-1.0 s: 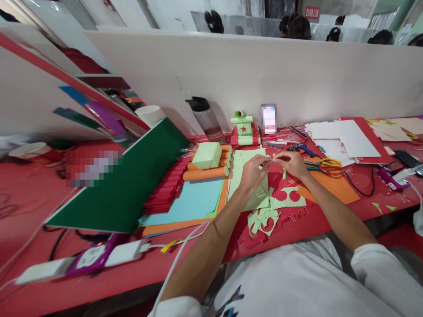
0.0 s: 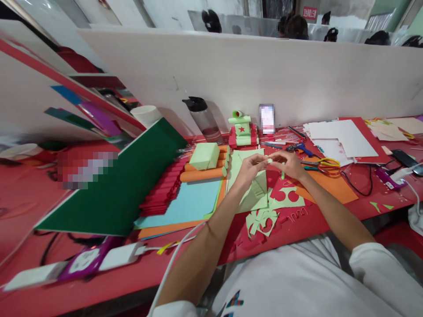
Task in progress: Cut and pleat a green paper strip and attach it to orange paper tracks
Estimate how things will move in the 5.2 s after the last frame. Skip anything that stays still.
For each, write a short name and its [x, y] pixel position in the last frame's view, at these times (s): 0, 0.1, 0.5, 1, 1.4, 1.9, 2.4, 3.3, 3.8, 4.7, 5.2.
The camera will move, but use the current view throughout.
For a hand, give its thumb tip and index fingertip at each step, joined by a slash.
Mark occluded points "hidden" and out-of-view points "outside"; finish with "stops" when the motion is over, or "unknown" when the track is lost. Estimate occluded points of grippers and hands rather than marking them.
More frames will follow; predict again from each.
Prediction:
pleated green paper strip: [269, 161] [269, 160] [271, 158] [271, 159] [271, 160] [269, 161] [269, 161] [269, 162] [269, 161] [269, 158] [263, 154]
left hand: [271, 161]/[268, 161] [271, 160]/[268, 161] [273, 161]/[269, 162] [271, 160]/[270, 160] [272, 161]/[269, 161] [271, 159]/[269, 164] [272, 161]/[269, 163] [276, 164]/[271, 167] [272, 162]/[267, 164] [269, 160]/[262, 161] [251, 149]/[245, 150]
right hand: [271, 163]/[269, 158] [271, 163]/[269, 158] [271, 161]/[272, 160] [273, 159]/[273, 158] [273, 161]/[273, 161] [273, 164]/[270, 164] [272, 162]/[270, 159] [269, 165]/[271, 163] [270, 164]/[269, 161] [275, 158]/[273, 155] [280, 157]/[277, 156]

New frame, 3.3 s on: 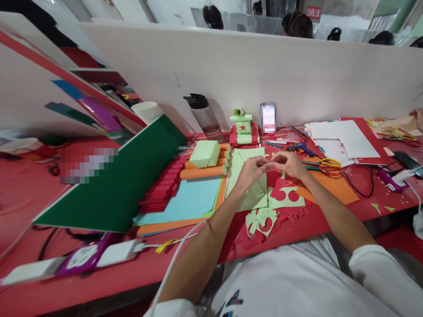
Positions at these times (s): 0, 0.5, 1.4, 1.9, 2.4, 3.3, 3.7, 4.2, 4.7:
pleated green paper strip: [270, 161] [270, 160] [270, 157] [264, 153] [256, 152] [256, 146] [263, 142] [281, 145] [307, 162]
left hand: [276, 164]/[271, 167] [273, 161]/[268, 163] [270, 159]/[263, 160] [251, 148]/[246, 149] unknown
right hand: [270, 164]/[272, 163] [271, 163]/[269, 161] [276, 157]/[274, 155] [281, 156]/[278, 155] [281, 162]/[278, 160] [291, 153]/[290, 151] [301, 141]/[299, 139] [316, 132]/[318, 126] [311, 133]/[310, 134]

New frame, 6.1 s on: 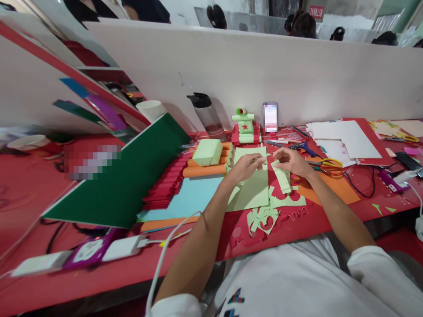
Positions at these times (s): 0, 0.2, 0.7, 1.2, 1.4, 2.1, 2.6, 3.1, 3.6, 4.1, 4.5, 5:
pleated green paper strip: [247, 174] [248, 177] [262, 175] [262, 176] [262, 173] [260, 176] [263, 178] [265, 177] [265, 177] [265, 176] [266, 174] hidden
left hand: [266, 158]/[261, 168] [267, 163]/[262, 169] [267, 178]/[259, 181] [268, 180]/[262, 183] [268, 177]/[260, 180] [269, 176]/[264, 184] [269, 181]/[263, 186] [270, 182]/[262, 186] [270, 182]/[264, 187] [271, 180]/[266, 185] [269, 176]/[266, 180] [266, 164]/[268, 164]
right hand: [274, 167]/[274, 158] [272, 169]/[272, 159] [271, 178]/[267, 170] [270, 177]/[267, 169] [270, 175]/[270, 166] [272, 174]/[271, 169] [271, 176]/[270, 172] [273, 177]/[275, 175] [274, 177]/[272, 174] [275, 175]/[272, 174] [273, 173]/[272, 172] [273, 169]/[275, 165]

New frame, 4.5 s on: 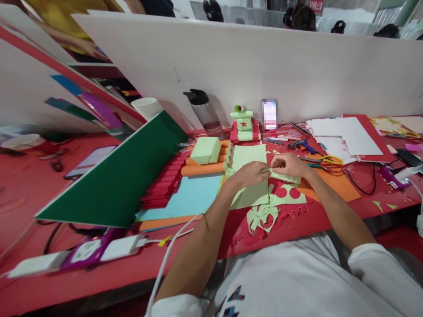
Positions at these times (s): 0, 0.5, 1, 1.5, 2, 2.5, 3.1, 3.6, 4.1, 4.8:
pleated green paper strip: [286, 178] [279, 178] [288, 188] [288, 189] [288, 189] [289, 189] [285, 187] stops
pleated green paper strip: [265, 172] hidden hidden hidden [249, 176] [248, 182] [245, 182] [242, 178] stops
blue hot glue gun: [300, 144] [300, 144] [300, 144] [300, 144] [300, 144] [300, 144] [300, 144] [299, 145] [305, 136] [314, 121]
left hand: [269, 174]/[266, 178] [265, 162]/[267, 162] [264, 161]/[272, 158] [266, 164]/[278, 156] [266, 157]/[270, 156] [265, 164]/[263, 161] [259, 160]/[259, 162] [253, 158]/[253, 161] [249, 159]/[249, 163] [252, 158]/[250, 163]
right hand: [273, 171]/[272, 169] [273, 167]/[275, 163] [273, 163]/[276, 159] [276, 162]/[275, 158] [275, 161]/[276, 160] [272, 168]/[269, 169] [291, 146]/[287, 146] [306, 147]/[306, 145] [310, 140]/[311, 137] [312, 130]/[316, 125]

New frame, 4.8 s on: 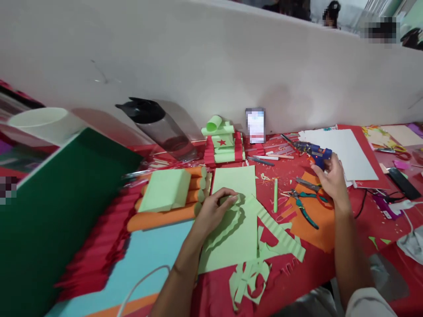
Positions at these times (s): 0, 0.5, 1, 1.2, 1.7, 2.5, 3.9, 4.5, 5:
pleated green paper strip: [225, 224] [227, 222] [227, 222] [233, 207] [230, 189] [236, 191] hidden [226, 204] [189, 240]
blue hot glue gun: [315, 151] [335, 117] [276, 165] [275, 179] [281, 183] [274, 195] [301, 166] [290, 181] [284, 184]
left hand: [237, 197]/[235, 198] [234, 196]/[233, 189] [234, 194]/[232, 190] [234, 196]/[233, 191] [229, 205]/[239, 204] [241, 210]/[247, 212] [202, 213]/[205, 210] [244, 184]/[241, 185] [249, 179]/[250, 172]
right hand: [313, 165]/[317, 156] [332, 138]/[331, 126] [280, 183]/[281, 179] [277, 188]/[281, 192] [279, 189]/[280, 194] [271, 200]/[279, 201] [296, 181]/[303, 188] [291, 188]/[289, 184] [286, 191]/[285, 188]

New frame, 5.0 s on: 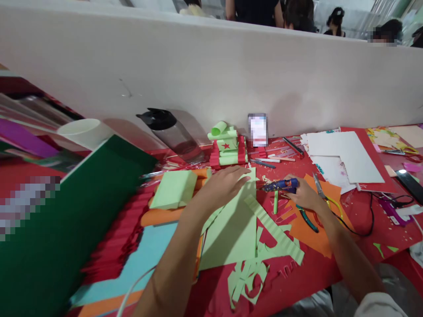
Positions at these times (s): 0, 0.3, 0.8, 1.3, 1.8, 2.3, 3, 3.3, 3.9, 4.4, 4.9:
blue hot glue gun: [283, 185] [278, 192] [278, 190] [271, 190] [270, 190] [271, 191] [271, 191] [270, 190] [262, 185] [261, 185] [265, 187]
black utility knife: [293, 146] [293, 146] [293, 146] [291, 145] [294, 151] [295, 158] [296, 158] [296, 158] hidden hidden hidden
translucent glue stick: hidden hidden hidden hidden hidden hidden [280, 140] [287, 121] [297, 163] [304, 160] [306, 153]
left hand: [248, 179]/[250, 173] [274, 197]/[275, 187] [274, 195]/[274, 188] [268, 195]/[265, 192] [267, 196]/[264, 193] [268, 195]/[264, 192] [267, 195]/[264, 192] [266, 195]/[264, 192] [261, 188]/[260, 183] [261, 188]/[258, 185] [264, 191]/[262, 187]
right hand: [285, 192]/[284, 188] [282, 196]/[272, 190] [280, 196]/[271, 190] [294, 153]/[295, 146] [306, 157]/[300, 150] [291, 153]/[288, 152] [288, 142]/[284, 141] [285, 119]/[280, 113] [287, 168]/[275, 172] [290, 168]/[274, 173] [279, 172]/[274, 176]

